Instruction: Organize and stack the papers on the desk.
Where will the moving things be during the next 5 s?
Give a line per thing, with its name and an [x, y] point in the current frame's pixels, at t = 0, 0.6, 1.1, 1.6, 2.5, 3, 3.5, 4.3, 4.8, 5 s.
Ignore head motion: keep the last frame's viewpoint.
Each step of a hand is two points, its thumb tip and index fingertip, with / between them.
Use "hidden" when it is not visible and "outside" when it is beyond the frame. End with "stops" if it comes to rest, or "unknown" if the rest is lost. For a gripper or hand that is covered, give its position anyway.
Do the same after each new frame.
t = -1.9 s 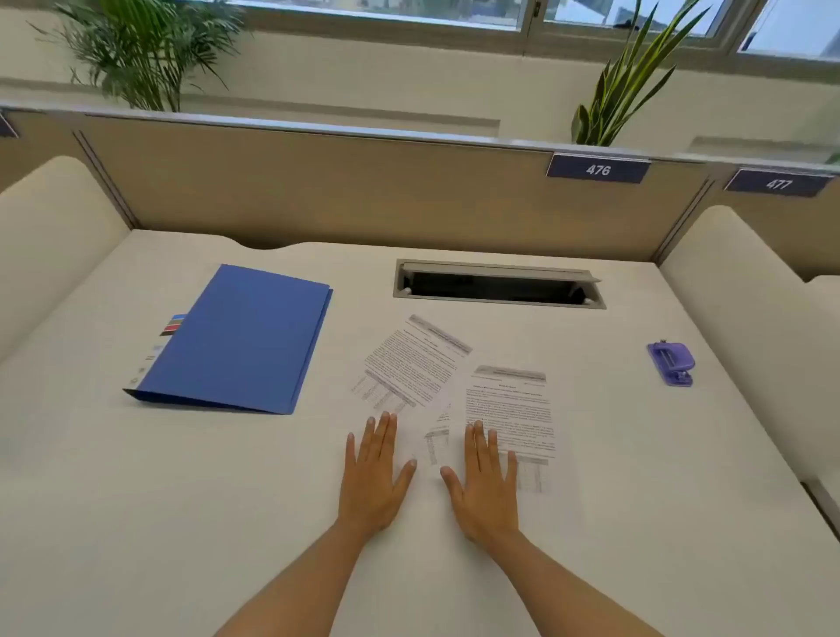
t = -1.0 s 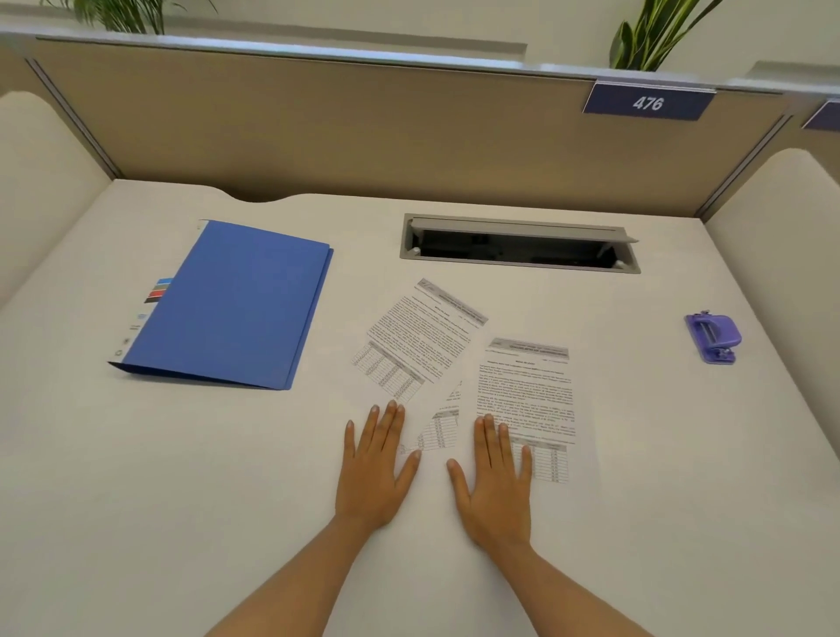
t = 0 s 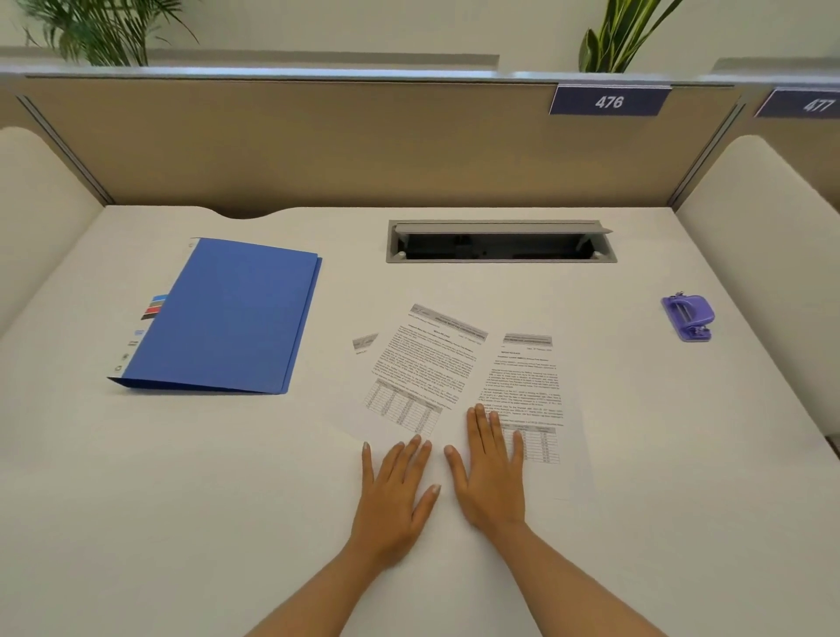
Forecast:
printed paper sheet: [524, 397] [524, 397] [524, 397] [524, 397] [524, 397] [516, 391] [513, 374] [461, 393] [418, 401] [418, 401]
printed paper sheet: [424, 370] [426, 368] [425, 368] [415, 371] [415, 396] [415, 396] [415, 396] [415, 396] hidden hidden
left hand: [434, 484]/[427, 445] [390, 410]/[335, 387] [399, 416]/[338, 385] [362, 386]/[341, 388] [378, 448]/[371, 418] [386, 456]/[369, 418] [386, 456]/[370, 419] [382, 454]/[371, 417] [398, 457]/[368, 416] [399, 458]/[369, 416]
right hand: [452, 446]/[475, 409] [472, 477]/[511, 422] [470, 474]/[508, 419] [469, 473]/[508, 418] [522, 475]/[583, 448] [525, 471]/[578, 443] [538, 415]/[562, 416] [492, 459]/[507, 430] [480, 450]/[525, 417] [444, 461]/[501, 412]

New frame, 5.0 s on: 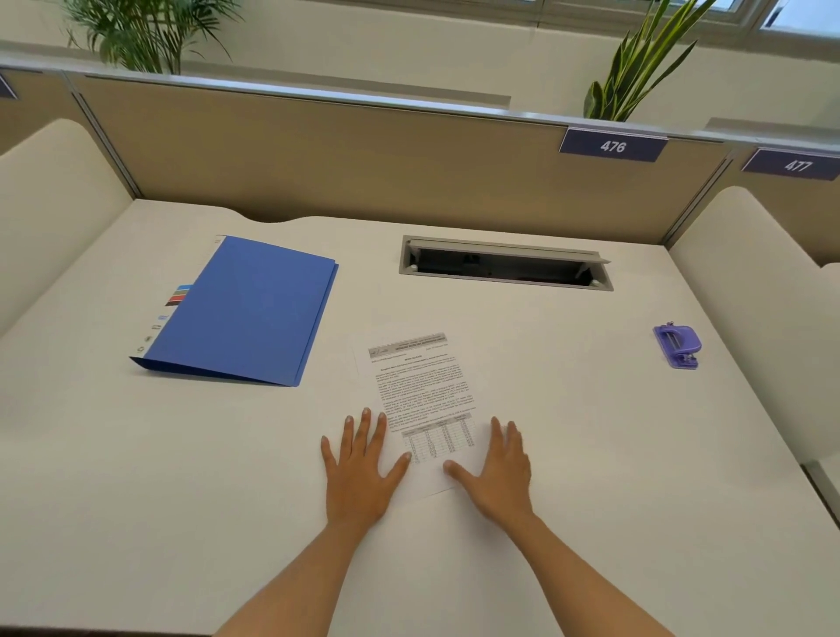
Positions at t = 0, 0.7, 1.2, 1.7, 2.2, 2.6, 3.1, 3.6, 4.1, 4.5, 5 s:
printed paper sheet: [425, 401] [426, 402] [428, 403] [428, 402] [433, 398] [458, 363] [468, 306] [469, 297] [467, 335] [465, 345] [466, 349]
left hand: [403, 454]/[377, 413] [423, 427]/[356, 411] [411, 421]/[371, 403] [408, 404]/[365, 400] [413, 393]/[406, 384] [437, 360]/[438, 355] [417, 307]/[420, 297] [416, 300]/[422, 297] [431, 304]/[428, 297] [436, 297]/[431, 292] [418, 275]/[429, 291]
right hand: [446, 458]/[502, 418] [439, 471]/[488, 427] [439, 470]/[488, 427] [439, 471]/[488, 427] [443, 470]/[490, 426] [493, 386]/[526, 373] [533, 332]/[536, 322] [529, 316]/[525, 309] [510, 327]/[507, 322] [514, 324]/[521, 311] [549, 294]/[529, 299]

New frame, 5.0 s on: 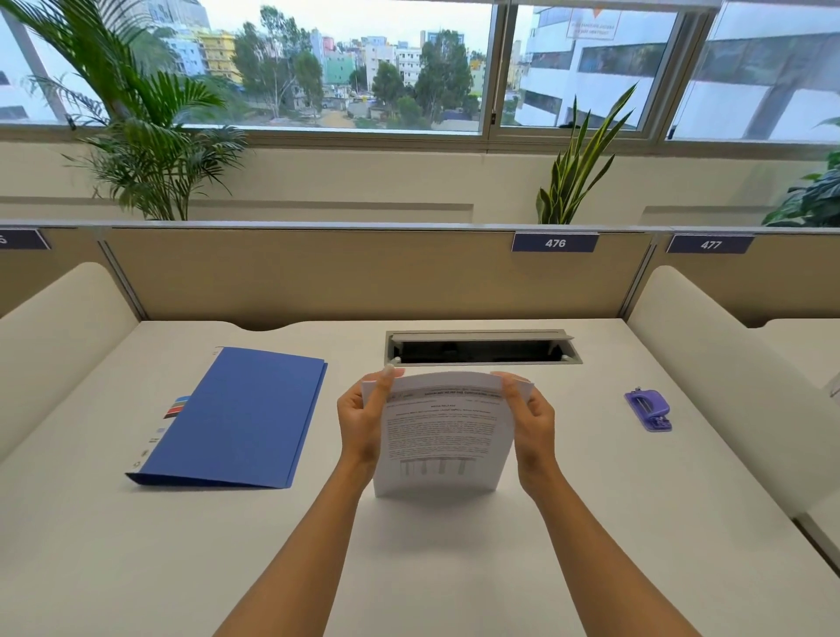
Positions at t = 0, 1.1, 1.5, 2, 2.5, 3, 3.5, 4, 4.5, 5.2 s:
printed paper sheet: [441, 431] [441, 430] [444, 428] [447, 430] [476, 418] [476, 403] [450, 395] [439, 414] [438, 446] [445, 488]
left hand: [391, 369]/[403, 381] [408, 396]/[403, 391] [413, 409]/[408, 403] [416, 418]/[409, 411] [405, 438]/[358, 414] [474, 485]/[447, 449] [442, 432]/[425, 414] [404, 427]/[394, 403] [405, 438]/[401, 419] [405, 484]/[390, 474]
right hand: [503, 375]/[490, 380] [482, 414]/[480, 404] [484, 421]/[481, 411] [485, 427]/[483, 418] [506, 428]/[510, 424] [483, 433]/[474, 432] [462, 441]/[460, 436] [532, 430]/[526, 425] [509, 461]/[507, 452] [494, 509]/[497, 504]

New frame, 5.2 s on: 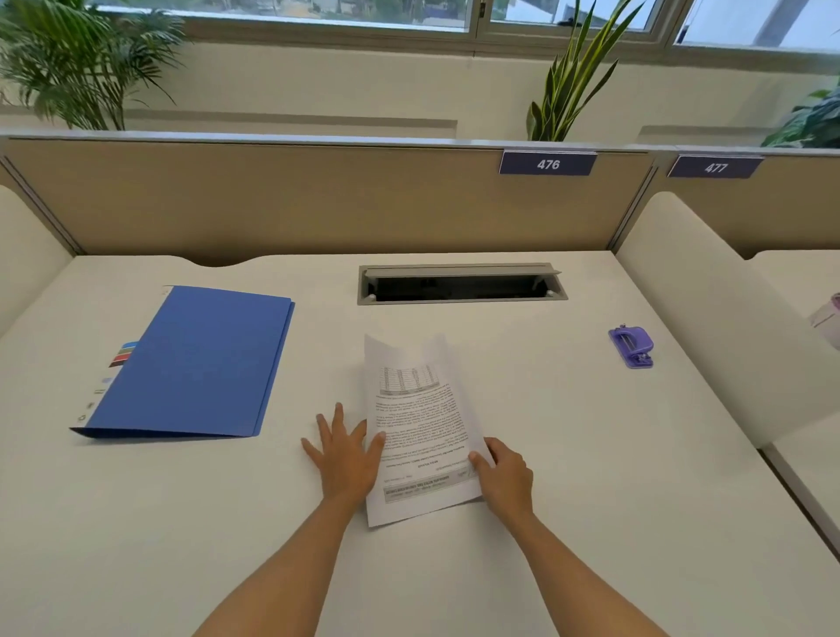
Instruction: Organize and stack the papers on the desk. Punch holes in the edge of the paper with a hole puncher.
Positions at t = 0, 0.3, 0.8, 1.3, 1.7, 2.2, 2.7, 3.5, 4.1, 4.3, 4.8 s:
printed paper sheet: [423, 431] [423, 429] [427, 429] [427, 429] [427, 429] [430, 428] [420, 434] [417, 424] [425, 430] [430, 435] [432, 448]
purple hole punch: [631, 345] [631, 345] [631, 345] [630, 339] [628, 346] [552, 389] [510, 427] [490, 434] stops
left hand: [381, 430]/[365, 418] [386, 430]/[367, 407] [391, 432]/[366, 411] [393, 432]/[367, 415] [392, 431]/[367, 414] [392, 431]/[373, 411] [374, 426]/[367, 414] [371, 423]/[378, 428] [379, 426]/[387, 429] [384, 433]/[390, 434] [388, 438]/[386, 441]
right hand: [472, 452]/[476, 445] [479, 457]/[494, 428] [578, 393]/[587, 368] [636, 354]/[639, 340] [641, 346]/[646, 333] [564, 389]/[563, 375] [523, 430]/[524, 411] [501, 435]/[506, 418] [500, 435]/[504, 417] stops

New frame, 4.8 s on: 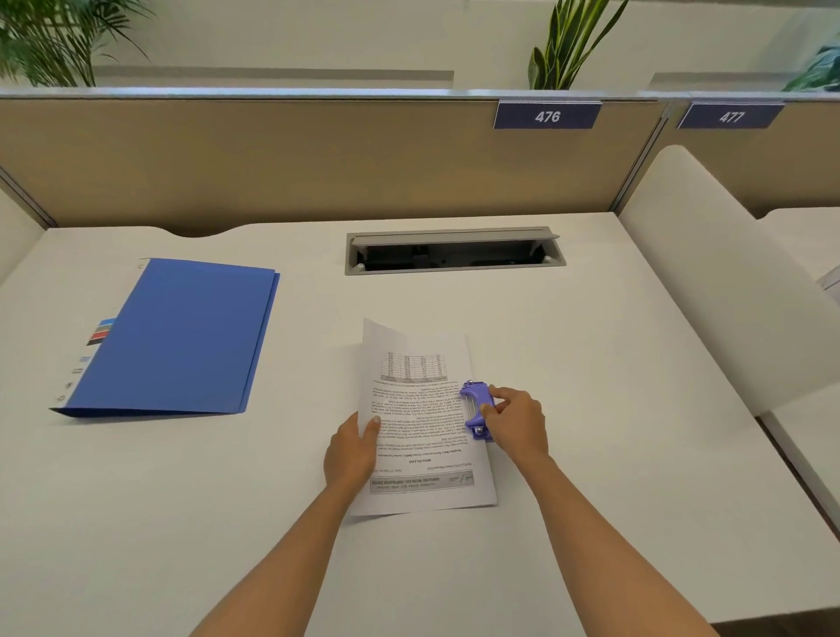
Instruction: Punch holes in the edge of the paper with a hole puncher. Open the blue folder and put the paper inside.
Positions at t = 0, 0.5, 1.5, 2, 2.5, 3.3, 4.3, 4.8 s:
printed paper sheet: [421, 422] [421, 423] [417, 417] [417, 417] [411, 418] [347, 403] [410, 365] [411, 384]
left hand: [375, 413]/[375, 416] [381, 430]/[364, 403] [381, 432]/[345, 394] [381, 433]/[347, 394] [363, 401]/[370, 406] [316, 353]/[332, 351] [207, 406]/[216, 359] [158, 396]/[176, 351]
right hand: [486, 405]/[491, 389] [484, 395]/[505, 377] [481, 404]/[526, 374] [484, 396]/[505, 383] [486, 397]/[490, 402] [359, 353]/[359, 327] [450, 368]/[444, 368] [447, 396]/[443, 401]

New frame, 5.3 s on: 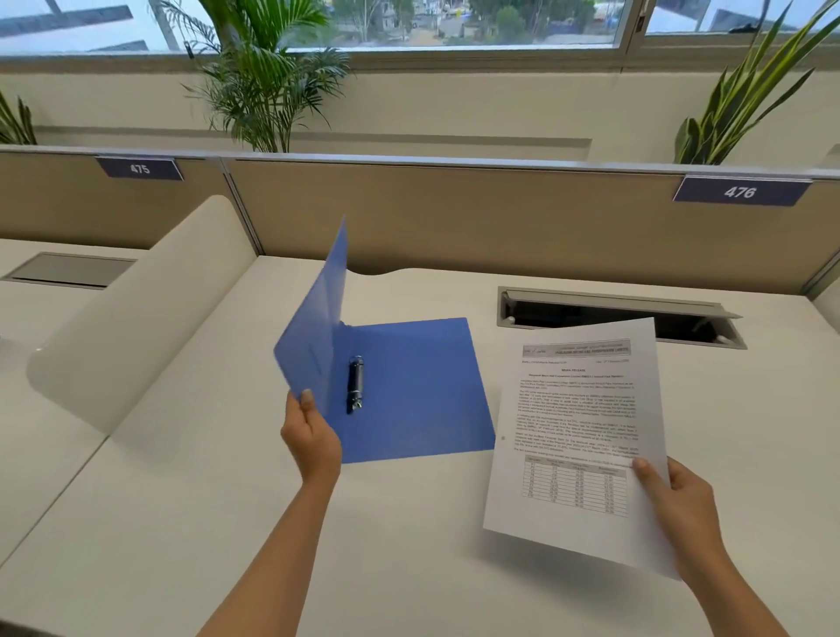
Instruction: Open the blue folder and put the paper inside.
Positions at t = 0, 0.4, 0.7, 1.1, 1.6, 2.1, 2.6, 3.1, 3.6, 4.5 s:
printed paper sheet: [577, 433] [547, 453] [547, 479] [541, 493] stops
blue ring binder folder: [367, 381] [381, 435] [428, 476] [436, 487] stops
left hand: [303, 392]/[318, 390] [274, 472]/[277, 460] [301, 520]/[309, 514] [320, 539]/[299, 544] [399, 505]/[398, 485] [455, 436]/[457, 437] [443, 413]/[466, 441] [446, 400]/[462, 450] [453, 430]/[453, 428] [481, 535]/[429, 470]
right hand: [635, 461]/[627, 463] [606, 477]/[598, 477] [611, 498]/[605, 497] [602, 507]/[601, 498] [556, 485]/[575, 450] [474, 463]/[466, 440] [473, 436]/[461, 445] [481, 431]/[474, 454] [496, 434]/[487, 436] [557, 526]/[597, 516]

